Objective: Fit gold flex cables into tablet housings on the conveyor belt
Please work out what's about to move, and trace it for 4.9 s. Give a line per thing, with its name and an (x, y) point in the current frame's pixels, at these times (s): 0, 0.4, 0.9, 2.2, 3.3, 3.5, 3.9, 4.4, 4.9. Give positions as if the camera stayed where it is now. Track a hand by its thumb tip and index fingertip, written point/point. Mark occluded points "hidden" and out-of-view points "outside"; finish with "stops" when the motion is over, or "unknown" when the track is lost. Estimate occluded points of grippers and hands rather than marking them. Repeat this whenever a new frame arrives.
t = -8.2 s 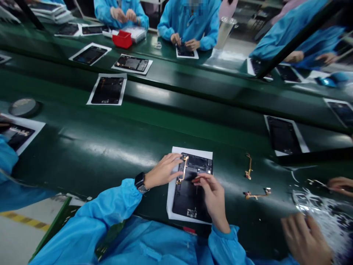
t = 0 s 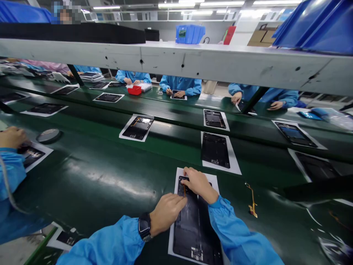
black tablet housing on white sheet: (196, 221) (196, 220) (197, 219) (196, 215) (192, 213) (192, 212) (192, 212) (194, 213) (195, 216)
gold flex cable: (185, 191) (184, 190) (181, 194) (185, 192) (190, 194) (190, 194) (189, 192) (189, 192) (190, 134)
left hand: (185, 204)/(187, 202) (184, 205)/(187, 202) (184, 208)/(186, 205) (180, 221)/(187, 202) (178, 221)/(182, 194) (178, 221)/(182, 194) (178, 221)/(182, 193) (178, 221)/(183, 194) (188, 178)/(189, 172)
right hand: (184, 181)/(185, 176) (185, 180)/(188, 176) (184, 181)/(188, 175) (195, 202)/(190, 202) (186, 209)/(182, 207) (184, 209)/(181, 206) (183, 207)/(180, 208) (183, 208)/(180, 208) (215, 197)/(211, 202)

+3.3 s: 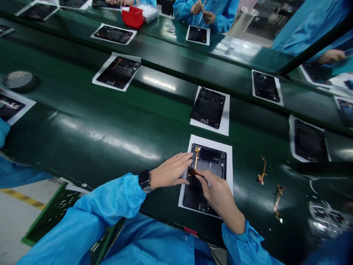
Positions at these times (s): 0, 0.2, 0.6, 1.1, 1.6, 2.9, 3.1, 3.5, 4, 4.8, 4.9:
black tablet housing on white sheet: (205, 179) (205, 178) (204, 178) (206, 179) (203, 179) (218, 107) stops
black tablet housing on white sheet: (208, 107) (208, 107) (208, 107) (208, 107) (208, 107) (180, 100) (179, 100) (182, 100) (194, 182) (193, 186) (193, 185)
gold flex cable: (196, 160) (196, 159) (195, 158) (195, 158) (207, 96) stops
gold flex cable: (264, 169) (264, 169) (264, 169) (264, 169) (264, 169) (267, 168) (268, 167) (272, 174) (294, 192) (199, 162) (198, 162)
left hand: (188, 184)/(195, 162) (188, 184)/(195, 162) (188, 184)/(196, 162) (188, 184)/(196, 162) (202, 147)/(203, 140) (182, 118)/(183, 113) (179, 119)/(180, 116) (187, 119)/(189, 120) (195, 219)/(196, 218) (191, 175)/(197, 170) (191, 175)/(197, 170)
right hand: (199, 175)/(194, 173) (197, 175)/(193, 172) (195, 173)/(191, 174) (195, 174)/(190, 174) (235, 168)/(226, 171) (253, 173)/(251, 173) (253, 172)/(250, 173) (269, 168)/(263, 164) (293, 189)/(287, 182) (203, 156)/(200, 156) (201, 155)/(199, 155)

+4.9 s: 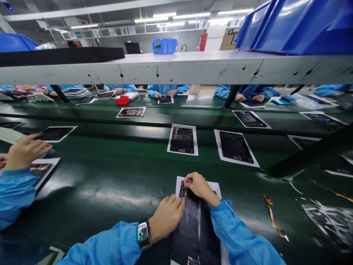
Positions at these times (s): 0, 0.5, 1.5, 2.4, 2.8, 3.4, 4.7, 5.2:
black tablet housing on white sheet: (195, 225) (196, 228) (197, 229) (198, 230) (198, 230) (199, 228) (202, 229) (203, 228)
gold flex cable: (186, 192) (187, 196) (186, 198) (184, 202) (184, 205) (190, 199) (199, 203) (198, 199)
left hand: (181, 207)/(184, 200) (185, 211)/(188, 207) (182, 212)/(186, 210) (183, 213)/(186, 212) (184, 216)/(187, 208) (181, 223)/(185, 213) (179, 218)/(184, 196) (179, 218)/(184, 195)
right hand: (187, 184)/(185, 185) (186, 186)/(191, 181) (188, 186)/(191, 183) (188, 187)/(192, 183) (194, 185)/(194, 183) (202, 211)/(203, 214) (184, 215)/(183, 213) (180, 210)/(181, 213)

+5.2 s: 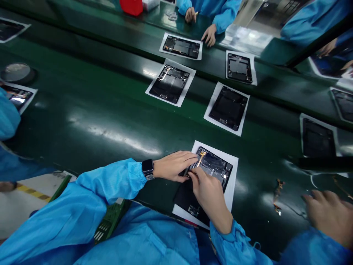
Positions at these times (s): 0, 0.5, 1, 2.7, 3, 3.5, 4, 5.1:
black tablet housing on white sheet: (204, 186) (204, 186) (193, 184) (228, 114) stops
black tablet housing on white sheet: (228, 107) (228, 107) (228, 107) (215, 97) (225, 105) (209, 189) (212, 193) (205, 188)
gold flex cable: (200, 160) (200, 160) (219, 102) stops
gold flex cable: (277, 197) (277, 197) (277, 197) (262, 187) (267, 175) (290, 201) (208, 169) (201, 161)
left hand: (189, 178)/(202, 162) (190, 179)/(202, 162) (212, 153)/(216, 145) (199, 112)/(200, 115) (206, 125)/(210, 126) (208, 225)/(206, 218) (201, 179)/(209, 168) (200, 176)/(203, 173)
right hand: (195, 173)/(193, 175) (194, 174)/(191, 175) (235, 176)/(227, 179) (279, 179)/(276, 177) (286, 182)/(286, 183) (299, 207)/(292, 198) (218, 163)/(216, 165) (199, 151)/(204, 149)

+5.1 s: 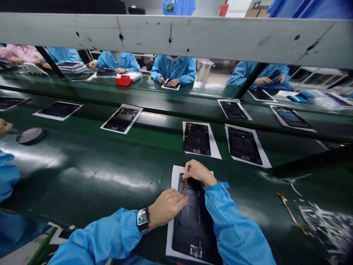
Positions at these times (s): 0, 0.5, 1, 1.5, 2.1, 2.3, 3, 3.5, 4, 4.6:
left hand: (184, 202)/(188, 200) (183, 202)/(186, 200) (183, 204)/(186, 202) (184, 206)/(185, 203) (185, 206)/(185, 204) (185, 209)/(185, 205) (183, 220)/(188, 204) (180, 221)/(186, 209) (173, 216)/(180, 212) (172, 219)/(177, 215)
right hand: (184, 178)/(187, 174) (185, 180)/(188, 175) (186, 179)/(189, 174) (185, 179)/(189, 173) (185, 179)/(190, 173) (185, 179)/(189, 173) (197, 196)/(196, 198) (195, 208)/(190, 206) (188, 208)/(181, 204) (184, 208)/(179, 206)

